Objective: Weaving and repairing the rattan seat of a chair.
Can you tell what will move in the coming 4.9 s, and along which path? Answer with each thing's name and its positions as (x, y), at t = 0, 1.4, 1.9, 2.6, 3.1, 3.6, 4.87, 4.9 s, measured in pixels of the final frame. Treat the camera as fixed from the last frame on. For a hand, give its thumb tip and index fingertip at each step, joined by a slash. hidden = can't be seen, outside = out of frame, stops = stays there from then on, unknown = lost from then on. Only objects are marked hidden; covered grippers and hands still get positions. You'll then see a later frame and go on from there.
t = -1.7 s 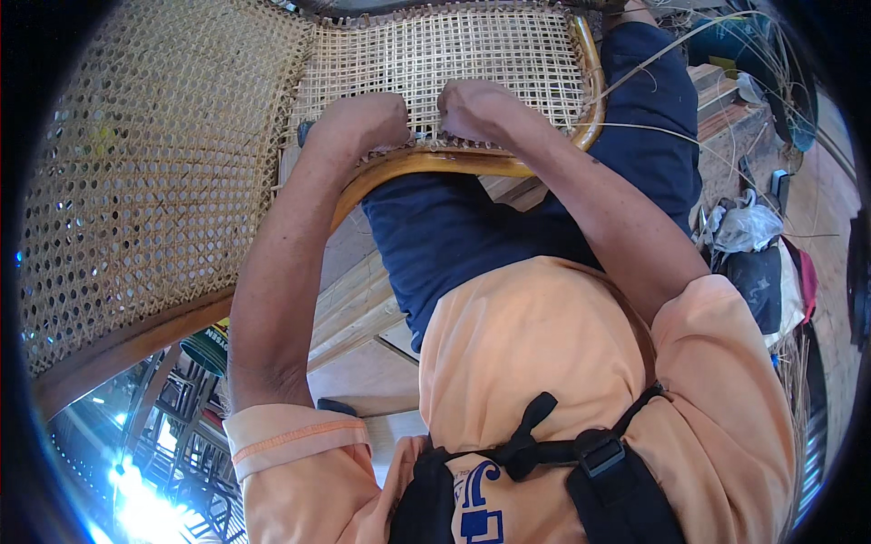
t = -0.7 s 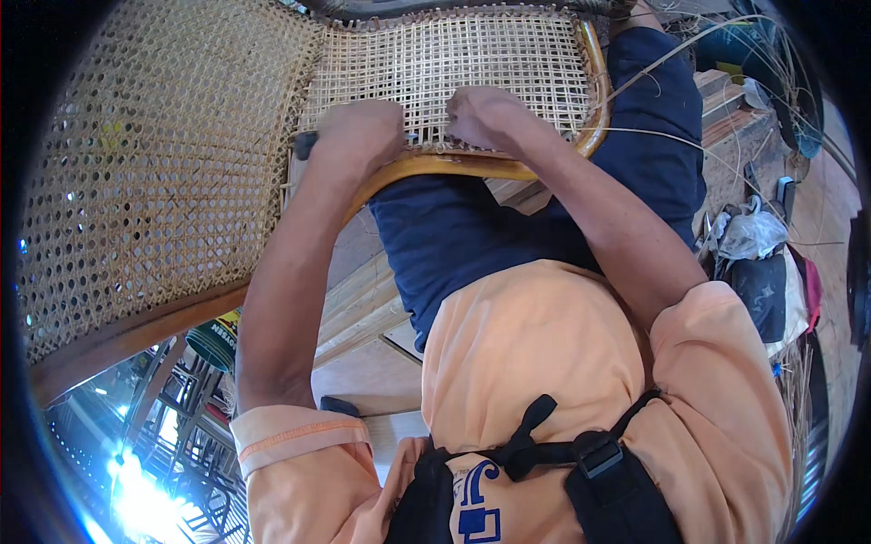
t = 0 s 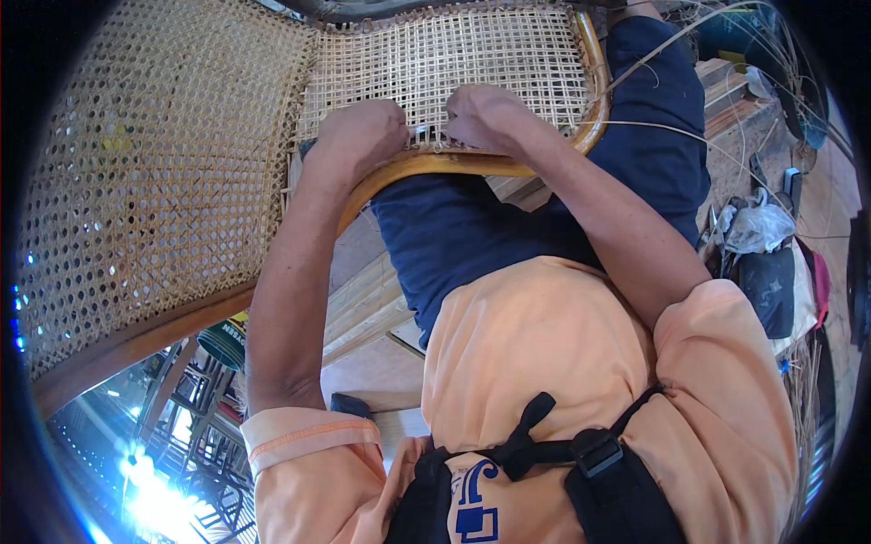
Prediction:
small knife with dark handle: (357, 141) (407, 138) (350, 141) (325, 125) (231, 143) (166, 173) (386, 202) (386, 196)
thin rattan weaving strand: (433, 135) (433, 136) (434, 138) (423, 124) (381, 115) (348, 127) (422, 134) (419, 132)
left hand: (403, 133)/(392, 134) (403, 139)/(389, 142) (409, 135)/(393, 135) (392, 122)/(378, 116) (283, 115)/(286, 113) (222, 129)/(218, 129) (452, 170)/(420, 149) (431, 170)/(408, 150)
right hand: (458, 122)/(456, 120) (451, 124)/(455, 121) (456, 124)/(458, 119) (448, 119)/(446, 114) (484, 124)/(489, 115) (472, 117)/(484, 104) (401, 113)/(410, 111) (407, 116)/(416, 113)

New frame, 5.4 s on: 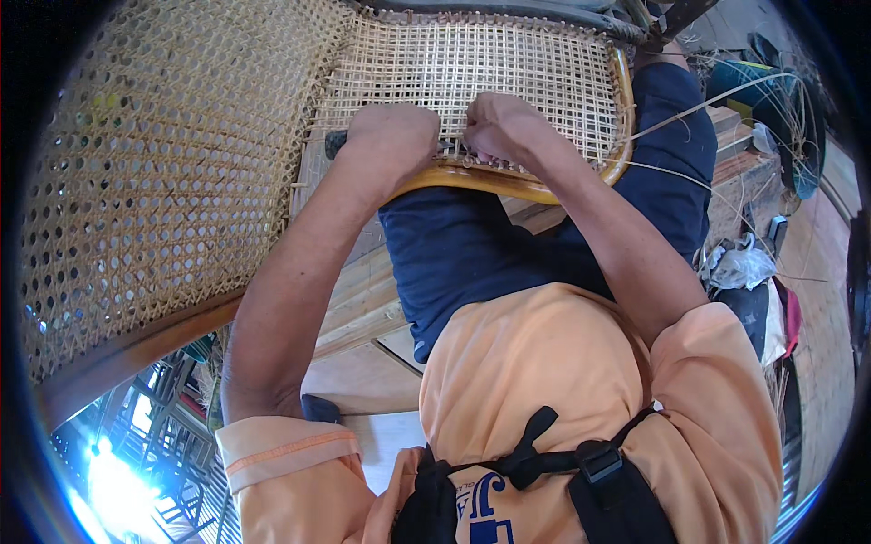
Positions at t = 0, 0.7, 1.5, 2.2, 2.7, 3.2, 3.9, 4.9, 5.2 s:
small knife with dark handle: (361, 144) (435, 148) (437, 145) (437, 150) (438, 147) (385, 155) (354, 146) (422, 147) (416, 148)
left hand: (431, 140)/(417, 138) (431, 146)/(413, 146) (431, 144)/(419, 139) (426, 145)/(413, 147) (432, 144)/(416, 145) (432, 145)/(419, 141) (411, 141)/(401, 137) (416, 148)/(403, 150) (421, 148)/(405, 144)
right hand: (470, 132)/(481, 143) (473, 132)/(478, 135) (483, 141)/(484, 147) (470, 136)/(476, 137) (468, 134)/(474, 134) (483, 144)/(485, 148) (469, 139)/(470, 140) stops

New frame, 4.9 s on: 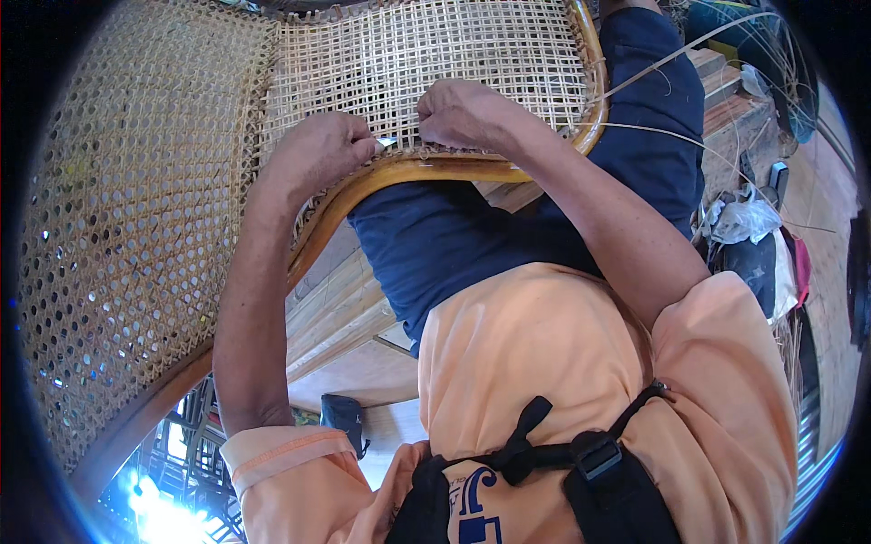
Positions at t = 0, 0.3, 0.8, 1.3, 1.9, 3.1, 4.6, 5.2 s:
small knife with dark handle: (378, 143) (373, 145) (379, 144) (331, 155) (309, 154) (324, 159) (359, 125) (369, 122)
thin rattan weaving strand: (408, 140) (411, 138) (405, 139) (408, 138) (400, 137) (413, 141) (399, 116) (405, 116)
left hand: (371, 145)/(361, 149) (377, 145)/(361, 143) (371, 146)/(357, 147) (376, 145)/(365, 145) (358, 138)/(346, 132) (367, 143)/(360, 140) (348, 145)/(345, 140) (360, 146)/(348, 143)
right hand: (433, 124)/(434, 130) (432, 124)/(432, 129) (417, 119)/(431, 116) (425, 124)/(442, 130) (421, 120)/(438, 128) (428, 126)/(440, 133) (418, 119)/(424, 112) (425, 119)/(421, 109)

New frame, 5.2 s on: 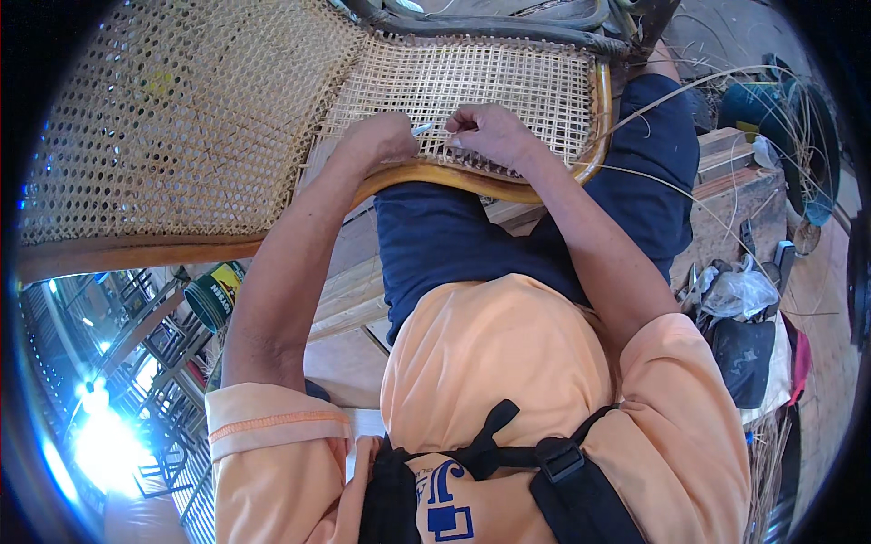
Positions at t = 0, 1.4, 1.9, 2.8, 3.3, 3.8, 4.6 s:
rattan chair with woven cane seat: (293, 129) (293, 129) (270, 85) (249, 4) outside (272, 30) hidden
small knife with dark handle: (414, 133) (261, 133) (108, 252) (259, 284) (265, 263) (279, 273) (149, 170)
thin rattan weaving strand: (441, 135) (373, 133) (362, 110) hidden hidden hidden hidden
left hand: (401, 149)/(393, 146) (281, 114)/(277, 114) (104, 218)/(84, 232) (252, 275)/(247, 280) (264, 262)/(255, 267) (286, 266)/(268, 271) (149, 156)/(130, 169)
right hand: (455, 140)/(455, 133) (454, 122)/(454, 122) (458, 109)/(456, 104) (490, 145)/(489, 138) (443, 147)/(442, 138) (461, 108)/(469, 119) (482, 89)/(494, 43)

